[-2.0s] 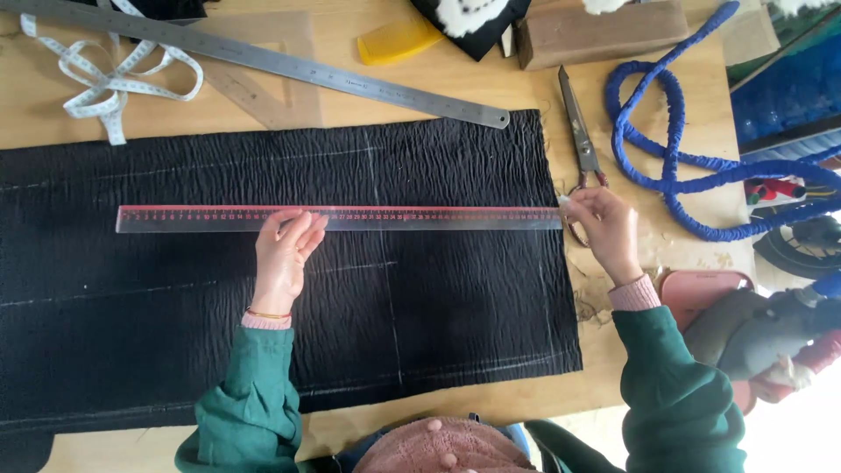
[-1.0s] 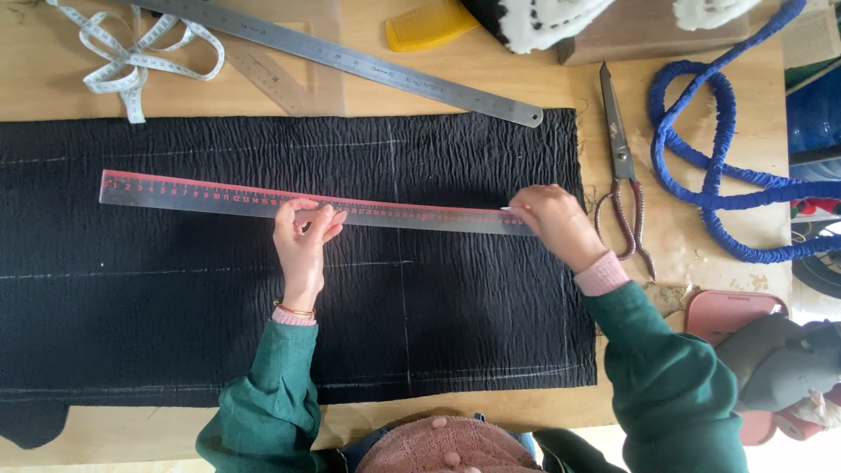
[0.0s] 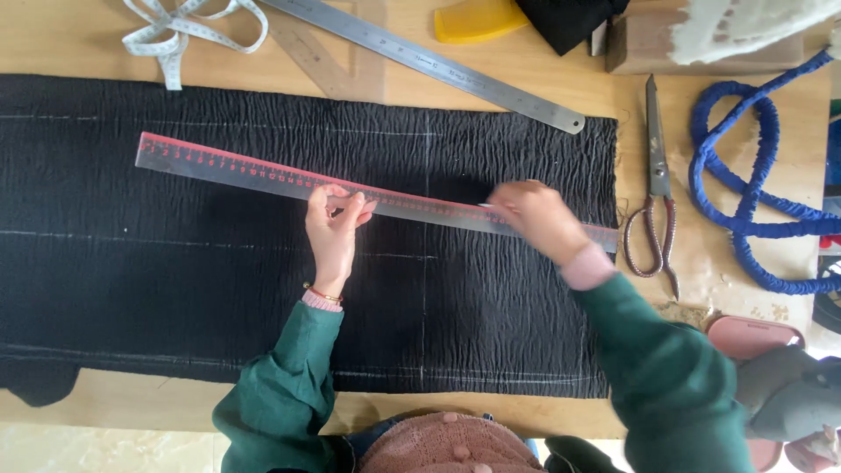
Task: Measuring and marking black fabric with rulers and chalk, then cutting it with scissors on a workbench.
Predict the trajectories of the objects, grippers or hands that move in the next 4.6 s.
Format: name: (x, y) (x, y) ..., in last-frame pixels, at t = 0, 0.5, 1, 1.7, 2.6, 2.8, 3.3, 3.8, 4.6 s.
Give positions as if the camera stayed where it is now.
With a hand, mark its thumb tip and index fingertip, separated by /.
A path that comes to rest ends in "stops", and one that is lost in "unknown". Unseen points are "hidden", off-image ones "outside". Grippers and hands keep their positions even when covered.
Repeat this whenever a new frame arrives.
clear ruler with red edge: (376, 201) (314, 266) (44, 388) (122, 236) (264, 176) (263, 178) (255, 177) (232, 199) (430, 241)
white tailor's chalk: (485, 205) (622, 260) (548, 360) (494, 329) (486, 221) (494, 216) (499, 204) (486, 324) (528, 340)
left hand: (363, 196)/(348, 190) (273, 244)/(266, 242) outside (281, 205)/(255, 194) (361, 186)/(335, 175) (362, 186)/(335, 175) (359, 185)/(335, 175) (356, 205)/(329, 193) (354, 407)/(348, 389)
right hand: (488, 206)/(494, 208) (624, 261)/(628, 260) (551, 362)/(552, 359) (494, 331)/(497, 328) (490, 221)/(491, 222) (500, 216)/(500, 217) (505, 210)/(505, 211) (487, 329)/(493, 334) (534, 349)/(535, 346)

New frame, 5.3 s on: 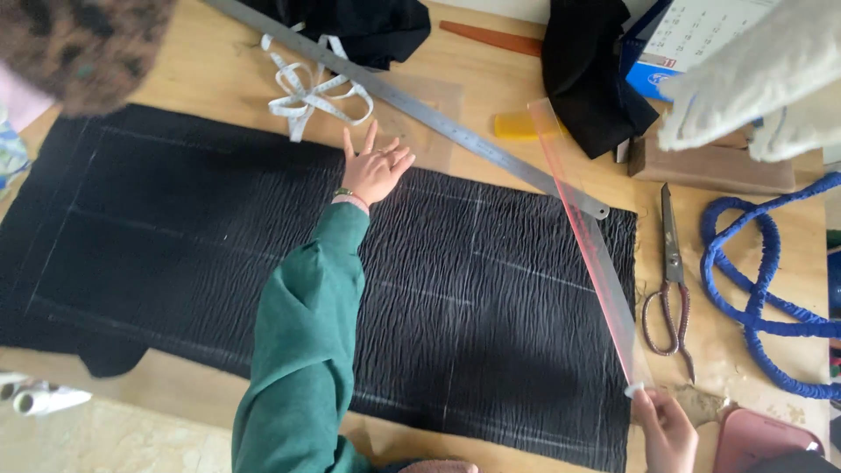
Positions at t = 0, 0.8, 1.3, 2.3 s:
clear ruler with red edge: (587, 236) (641, 189) (623, 159) (575, 212)
white tailor's chalk: (633, 389) (665, 306) (688, 257) (379, 369)
transparent set square: (423, 129) (429, 91) stops
left hand: (413, 157)/(412, 149) (454, 332)/(455, 288) (402, 420)/(382, 386) (198, 256)/(196, 235)
right hand: (639, 393)/(637, 402) (668, 310)/(665, 321) (691, 260)/(690, 267) (381, 373)/(383, 360)

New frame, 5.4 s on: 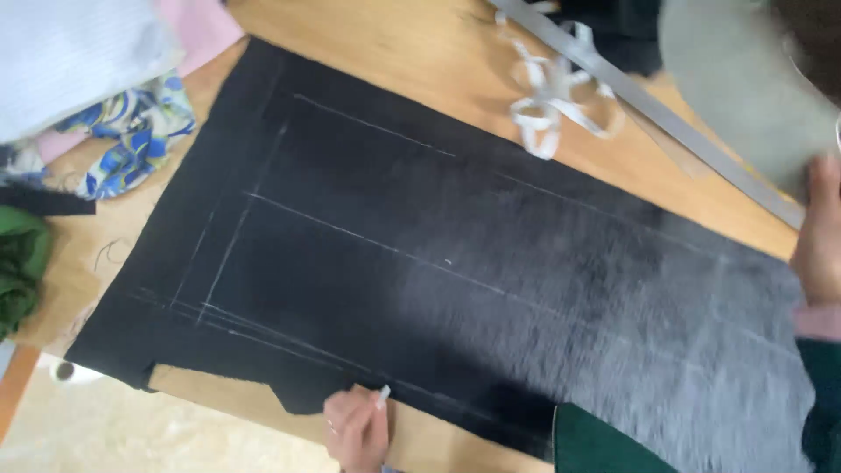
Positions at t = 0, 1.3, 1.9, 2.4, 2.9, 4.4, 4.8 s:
white tailor's chalk: (384, 394) outside (758, 385) hidden hidden (799, 403) (763, 413)
white French curve template: (729, 99) (810, 341) (831, 352) (813, 342) (807, 336) outside (779, 327)
left hand: (381, 408)/(375, 404) outside (755, 381)/(750, 387) (741, 359)/(740, 343) (734, 355)/(728, 351) (797, 387)/(781, 386) (729, 296)/(729, 302)
right hand: (830, 165)/(803, 145) outside outside outside (839, 329)/outside (810, 401)/(801, 400) (776, 408)/(769, 405)

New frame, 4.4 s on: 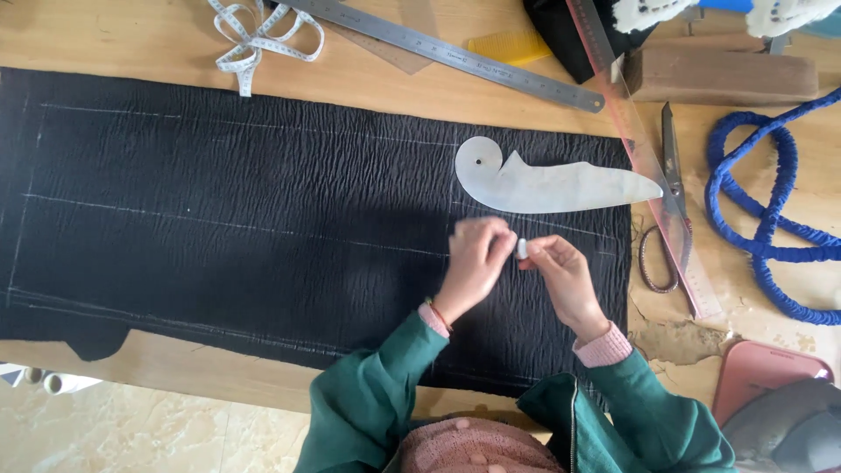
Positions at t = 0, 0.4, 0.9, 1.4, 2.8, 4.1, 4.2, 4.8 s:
clear ruler with red edge: (640, 147) (640, 147) (640, 147) (640, 147) (640, 147) (617, 98) (626, 121) (653, 148)
white tailor's chalk: (522, 248) (503, 268) hidden hidden hidden (588, 73) (626, 149) (669, 259)
white French curve template: (549, 187) (556, 187) (564, 186) (565, 184) (565, 186) (507, 55) stops
left hand: (511, 234)/(506, 237) (511, 171)/(508, 176) (508, 179)/(509, 172) (511, 178)/(521, 179) (509, 171)/(510, 163) (400, 385)/(387, 368) stops
right hand: (528, 244)/(526, 246) (512, 260)/(509, 259) (482, 156)/(487, 141) (480, 141)/(479, 134) (573, 207)/(575, 201) (591, 83)/(597, 89) (633, 143)/(641, 145) (676, 258)/(680, 265)

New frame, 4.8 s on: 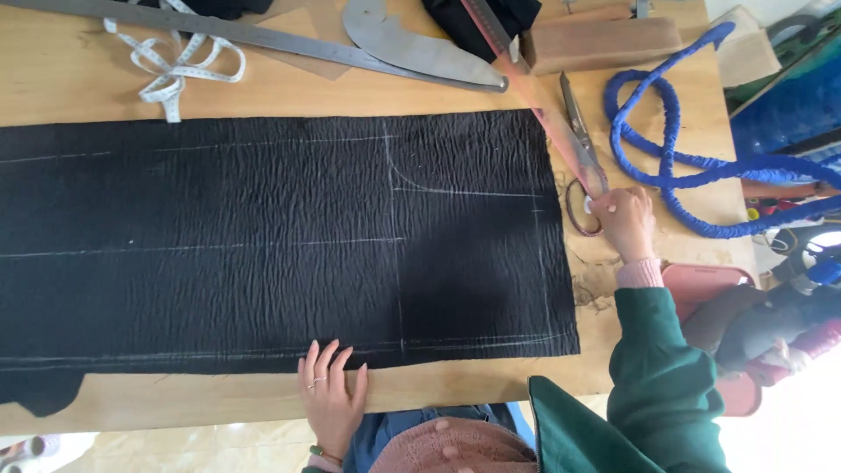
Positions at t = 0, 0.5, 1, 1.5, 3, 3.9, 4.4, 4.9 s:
clear ruler with red edge: (541, 102) (539, 158) (525, 279) (524, 274) stops
white tailor's chalk: (589, 205) (578, 309) (523, 442) (531, 444) (530, 439) (530, 437) (553, 236) (539, 209)
left hand: (362, 367)/(349, 353) (405, 347)/(399, 326) (529, 293)/(535, 244) (533, 291)/(535, 243) (534, 288)/(533, 243) (538, 290)/(531, 242) (538, 291)/(530, 244) (536, 304)/(536, 243)
right hand: (593, 203)/(599, 208) (583, 314)/(582, 319) (527, 448)/(521, 452) (535, 445)/(527, 455) (532, 439)/(527, 451) (532, 439)/(533, 442) (554, 240)/(558, 238) (542, 211)/(541, 212)

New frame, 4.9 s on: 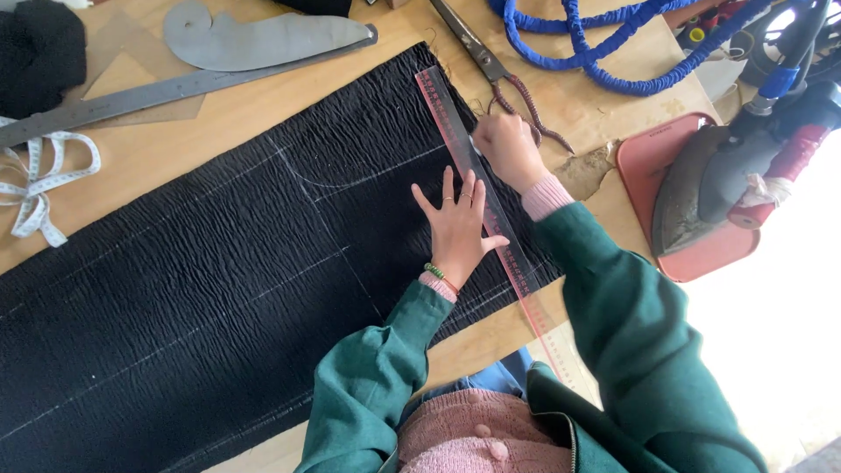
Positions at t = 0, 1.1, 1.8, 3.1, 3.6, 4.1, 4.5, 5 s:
clear ruler with red edge: (489, 217) (487, 217) (495, 213) (112, 63) (186, 70) (186, 70) hidden hidden
white tailor's chalk: (473, 142) (461, 119) (551, 354) (225, 94) (266, 157) (580, 160) (580, 165) (579, 172)
tailor's scissors: (490, 66) (490, 66) (490, 66) (490, 66) (490, 66) (490, 66) (493, 61) (536, 92)
left hand: (507, 242)/(480, 183) (508, 244)/(479, 183) (509, 271)/(487, 222) outside outside outside (441, 360)/(441, 347) (496, 364)/(498, 356)
right hand: (477, 143)/(476, 144) (463, 119)/(464, 119) (557, 354)/(550, 353) (231, 84)/(240, 85) (279, 145)/(279, 141) (578, 158)/(591, 152) (528, 125)/(532, 85) (557, 144)/(559, 108)

